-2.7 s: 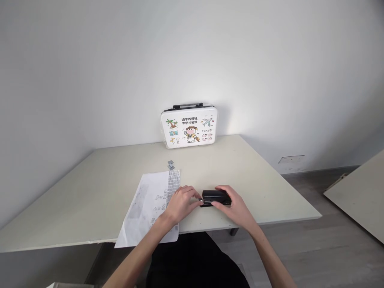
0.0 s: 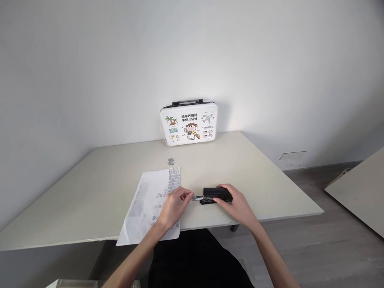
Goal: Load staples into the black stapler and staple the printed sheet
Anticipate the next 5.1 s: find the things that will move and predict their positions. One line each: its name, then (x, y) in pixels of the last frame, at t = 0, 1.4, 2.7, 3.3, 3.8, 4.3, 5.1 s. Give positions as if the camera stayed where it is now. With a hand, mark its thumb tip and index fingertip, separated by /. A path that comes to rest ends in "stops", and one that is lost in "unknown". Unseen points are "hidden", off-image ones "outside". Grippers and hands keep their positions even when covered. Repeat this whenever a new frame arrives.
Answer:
printed paper sheet: (152, 203) (152, 203) (152, 203) (152, 203) (152, 203) (162, 202) (176, 193)
left hand: (193, 195)/(195, 198) (194, 197)/(194, 196) (199, 199)/(197, 198) (206, 204)/(203, 201) (189, 211)/(190, 198) (179, 235)/(176, 203) (201, 225)/(192, 190)

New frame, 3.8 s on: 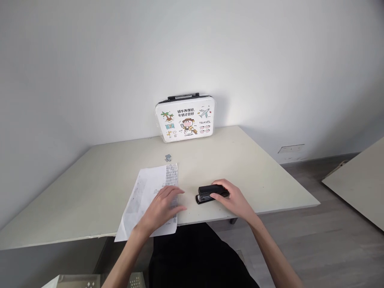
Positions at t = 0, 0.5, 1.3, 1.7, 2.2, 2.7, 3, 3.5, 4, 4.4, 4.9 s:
printed paper sheet: (151, 199) (158, 199) (172, 190) stops
left hand: (185, 208)/(186, 194) (176, 231)/(173, 200) (198, 220)/(188, 187) (200, 209)/(198, 190) (203, 209)/(200, 188) (204, 208)/(201, 187) (204, 208)/(203, 189) (205, 208)/(202, 189) (205, 207)/(203, 190) (205, 207)/(202, 189) (205, 208)/(198, 186)
right hand: (213, 193)/(212, 188) (213, 194)/(212, 190) (212, 195)/(212, 191) (212, 195)/(212, 190) (215, 188)/(212, 189) (193, 176)/(194, 185) (192, 179)/(193, 186) (191, 180)/(194, 188) (191, 181)/(194, 188) (193, 184)/(192, 183) (190, 184)/(190, 181)

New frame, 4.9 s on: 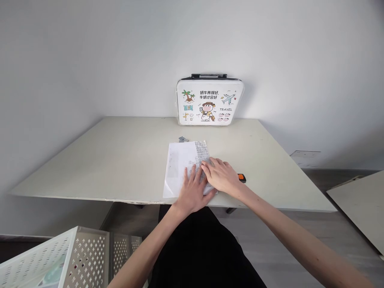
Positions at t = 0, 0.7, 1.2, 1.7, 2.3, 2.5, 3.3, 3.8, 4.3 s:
black stapler: (229, 178) (243, 180) (269, 173) (247, 163) (208, 167) (203, 168) (202, 168) (201, 168) (198, 179)
printed paper sheet: (189, 169) (191, 168) (209, 170) (255, 159) (259, 159) stops
left hand: (218, 191)/(212, 169) (191, 185)/(190, 166) (196, 192)/(198, 173) (249, 175)/(248, 166) (178, 165)/(182, 170) (179, 167)/(182, 170) (162, 161)/(169, 161) (163, 162)/(170, 161) (174, 168)/(181, 165)
right hand: (205, 166)/(203, 164) (251, 179)/(249, 182) (274, 179)/(273, 178) (254, 169)/(252, 167) (213, 169)/(212, 167) (207, 170)/(206, 168) (216, 164)/(207, 167) (205, 172)/(206, 169) (206, 184)/(196, 185)

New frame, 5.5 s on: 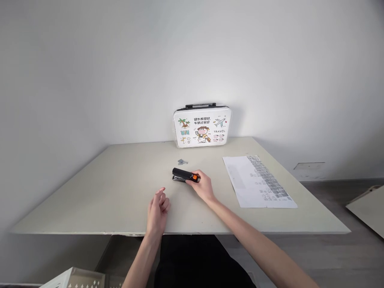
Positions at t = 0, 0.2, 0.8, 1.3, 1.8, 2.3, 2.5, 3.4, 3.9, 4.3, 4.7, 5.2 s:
black stapler: (185, 176) (170, 170) (165, 167) stops
printed paper sheet: (256, 181) (256, 181) (256, 181) (256, 181) (256, 181) (256, 181) (256, 181) (256, 181) (256, 181) (256, 181) (251, 184) (195, 222)
strip of staples: hidden (156, 204) (157, 204) (190, 187) (282, 177) stops
left hand: (164, 190)/(164, 190) (155, 194)/(156, 191) (150, 196)/(156, 187) (151, 196)/(157, 186) (154, 195)/(158, 187) (154, 195)/(158, 189) (155, 195)/(157, 189) (155, 195)/(157, 189) (155, 195)/(157, 189) (155, 195)/(158, 189) (155, 194)/(159, 190) (208, 204)/(210, 192)
right hand: (187, 179)/(191, 177) (173, 174)/(175, 169) (160, 201)/(165, 195) (193, 189)/(194, 187) (285, 177)/(288, 180) (238, 198)/(235, 202) (228, 204)/(228, 212) unknown

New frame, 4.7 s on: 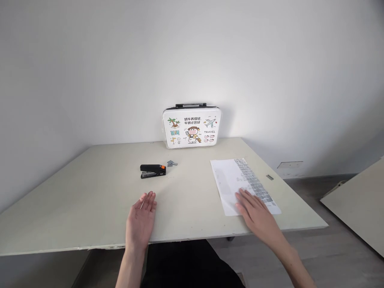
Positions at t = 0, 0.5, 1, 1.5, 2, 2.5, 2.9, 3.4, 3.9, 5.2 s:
printed paper sheet: (242, 186) (185, 231) (152, 230) (152, 232) (158, 224) (164, 226) (160, 222) (154, 218) (153, 212) (152, 203)
left hand: (141, 201)/(145, 196) (199, 209)/(201, 196) (168, 205)/(165, 187) (167, 200)/(162, 189) (177, 202)/(171, 186) (180, 201)/(172, 186) (178, 198)/(170, 184) (172, 195)/(166, 182) (166, 187)/(161, 178) (139, 187)/(134, 178)
right hand: (238, 207)/(234, 195) (221, 225)/(212, 213) (244, 204)/(239, 201) (242, 206)/(238, 204) (241, 207)/(237, 205) (240, 209)/(236, 206) (240, 209)/(236, 207) (224, 231)/(217, 237) (232, 214)/(227, 219) (239, 204)/(233, 207)

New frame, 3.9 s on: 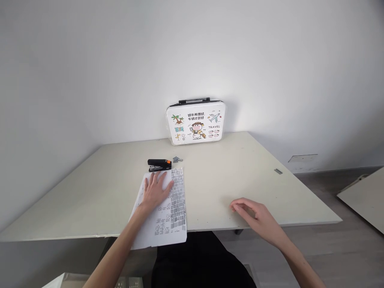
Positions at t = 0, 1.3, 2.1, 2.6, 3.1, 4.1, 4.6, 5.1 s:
black stapler: (160, 165) (160, 165) (160, 165) (166, 156) (175, 147) (230, 192) stops
printed paper sheet: (160, 205) (159, 196) (159, 197) (158, 196) (158, 196) (158, 196) (147, 195) (146, 194)
left hand: (172, 181)/(167, 173) (147, 181)/(141, 173) (142, 177)/(142, 172) (161, 159)/(160, 154) (162, 153)/(163, 152) (227, 197)/(224, 183) (196, 198)/(195, 178) (203, 202)/(204, 185)
right hand: (236, 207)/(231, 211) (243, 198)/(237, 200) (242, 197)/(236, 200) (242, 197)/(236, 200) (242, 196)/(235, 200) (247, 191)/(240, 188) (248, 192)/(241, 189) (247, 187)/(239, 187)

